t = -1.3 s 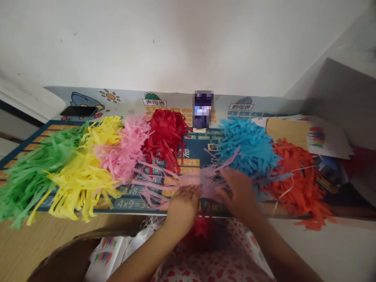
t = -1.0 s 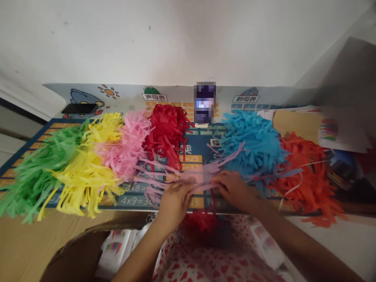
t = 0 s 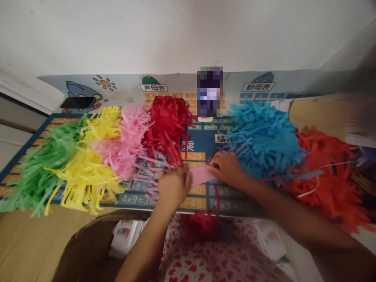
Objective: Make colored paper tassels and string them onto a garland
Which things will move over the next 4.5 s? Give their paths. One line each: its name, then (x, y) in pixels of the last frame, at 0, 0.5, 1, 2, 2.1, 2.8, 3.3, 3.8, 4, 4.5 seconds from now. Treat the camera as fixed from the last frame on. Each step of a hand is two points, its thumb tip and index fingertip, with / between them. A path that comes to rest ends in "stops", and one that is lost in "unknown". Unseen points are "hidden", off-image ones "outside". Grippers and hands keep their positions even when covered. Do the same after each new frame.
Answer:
pink fringed tissue paper tassel: (201, 175) (201, 174) (204, 171) (198, 172) (198, 170) (199, 170) (200, 168) (199, 167) (199, 166) (200, 173)
left hand: (188, 173)/(185, 176) (188, 172)/(184, 176) (191, 176)/(193, 173) (185, 180)/(186, 177) (183, 179)/(185, 177) (187, 173)/(182, 179) (189, 174)/(191, 169) (198, 176)/(195, 172) (195, 171)/(193, 170) (194, 177)/(193, 177)
right hand: (208, 166)/(212, 168) (208, 166)/(211, 167) (212, 161)/(213, 157) (211, 172)/(209, 171) (211, 169)/(211, 170) (208, 165)/(218, 167) (208, 162)/(212, 161) (203, 170)/(206, 169) (201, 166)/(203, 165) (205, 172)/(206, 173)

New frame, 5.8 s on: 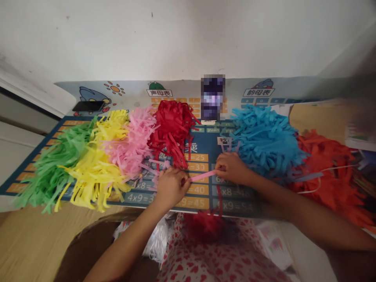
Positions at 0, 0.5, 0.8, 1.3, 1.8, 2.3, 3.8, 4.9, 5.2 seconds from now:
pink fringed tissue paper tassel: (203, 175) (205, 175) (204, 174) (204, 176) (203, 177) (204, 176) (180, 186) (199, 192) (198, 190)
left hand: (188, 179)/(186, 183) (199, 181)/(197, 179) (199, 176)/(195, 178) (192, 180)/(195, 180) (189, 179)/(189, 181) (190, 179)/(191, 178) (182, 174)/(185, 167) (196, 174)/(197, 171) (196, 174)/(197, 172)
right hand: (214, 171)/(219, 172) (212, 173)/(215, 176) (207, 173)/(208, 171) (216, 174)/(217, 175) (216, 172)/(217, 173) (216, 171)/(216, 171) (190, 182)/(178, 168) (203, 166)/(202, 170) (206, 167)/(204, 169)

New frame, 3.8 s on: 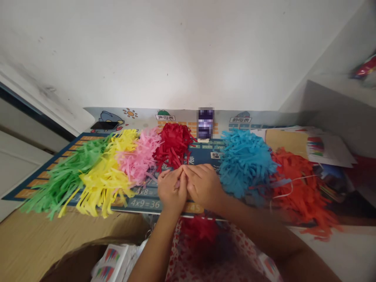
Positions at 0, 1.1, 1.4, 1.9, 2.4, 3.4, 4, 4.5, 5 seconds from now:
pink fringed tissue paper tassel: (181, 182) (196, 188) (195, 186) (198, 187) (198, 188) (193, 189) (187, 189) (187, 190) (193, 190)
left hand: (183, 173)/(185, 168) (193, 175)/(194, 173) (194, 174)/(194, 173) (199, 178)/(198, 177) (198, 177)/(201, 178) (191, 176)/(194, 181) (186, 175)/(187, 181) (189, 174)/(192, 175) (197, 176)/(201, 178)
right hand: (189, 179)/(180, 168) (198, 167)/(198, 171) (200, 168)/(199, 170) (202, 168)/(200, 170) (202, 168)/(200, 169) (202, 166)/(200, 169) (223, 146)/(226, 144) (215, 150)/(212, 151) (214, 179)/(210, 179)

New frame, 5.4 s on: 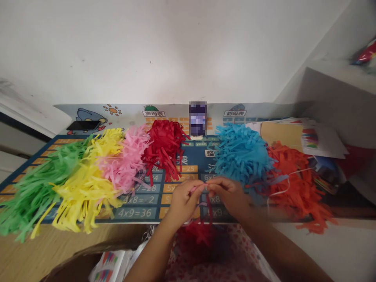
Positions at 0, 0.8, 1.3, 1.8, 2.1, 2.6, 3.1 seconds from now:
pink fringed tissue paper tassel: (196, 196) (202, 204) (204, 205) (204, 201) (205, 203) (197, 206) (204, 208)
left hand: (203, 186)/(207, 189) (203, 188)/(206, 190) (207, 191)/(210, 194) (207, 194)/(208, 188) (204, 194)/(205, 194) (201, 185)/(203, 188) (206, 189)/(211, 189)
right hand: (209, 185)/(206, 185) (209, 188)/(206, 188) (209, 189)/(209, 188) (208, 190)/(210, 192) (210, 190)/(207, 194) (208, 187)/(205, 186) (214, 183)/(210, 185)

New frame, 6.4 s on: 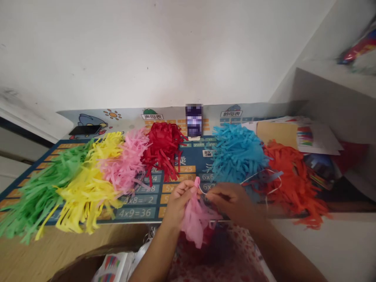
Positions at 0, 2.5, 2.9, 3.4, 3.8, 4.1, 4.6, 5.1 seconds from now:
pink fringed tissue paper tassel: (196, 214) (204, 240) stops
yellow fringed tissue paper sheet: hidden hidden (84, 184) (80, 172) (3, 130) (155, 148) (192, 183) (201, 196)
white garland string: (258, 174) hidden hidden hidden (283, 176) stops
left hand: (197, 187)/(195, 188) (57, 190)/(62, 186) (79, 182)/(74, 186) (57, 168)/(59, 175) outside (158, 164)/(156, 167) (185, 208)/(186, 205) (210, 224)/(213, 216)

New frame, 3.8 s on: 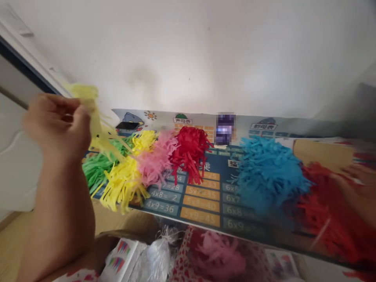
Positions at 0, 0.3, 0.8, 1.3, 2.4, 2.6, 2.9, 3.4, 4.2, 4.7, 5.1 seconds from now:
yellow fringed tissue paper sheet: (94, 118) (193, 148) (219, 188) (225, 204) (221, 210) (221, 210) (220, 211) (220, 209) (222, 206) (221, 204) (219, 191)
left hand: (85, 107)/(80, 110) (195, 163)/(191, 165) (214, 211)/(213, 208) (233, 236)/(236, 229) (214, 218)/(213, 217) (212, 212)/(211, 219) (209, 210)/(207, 214) (209, 207)/(206, 210) (219, 222)/(216, 217) (216, 212)/(215, 212) (202, 193)/(201, 195)

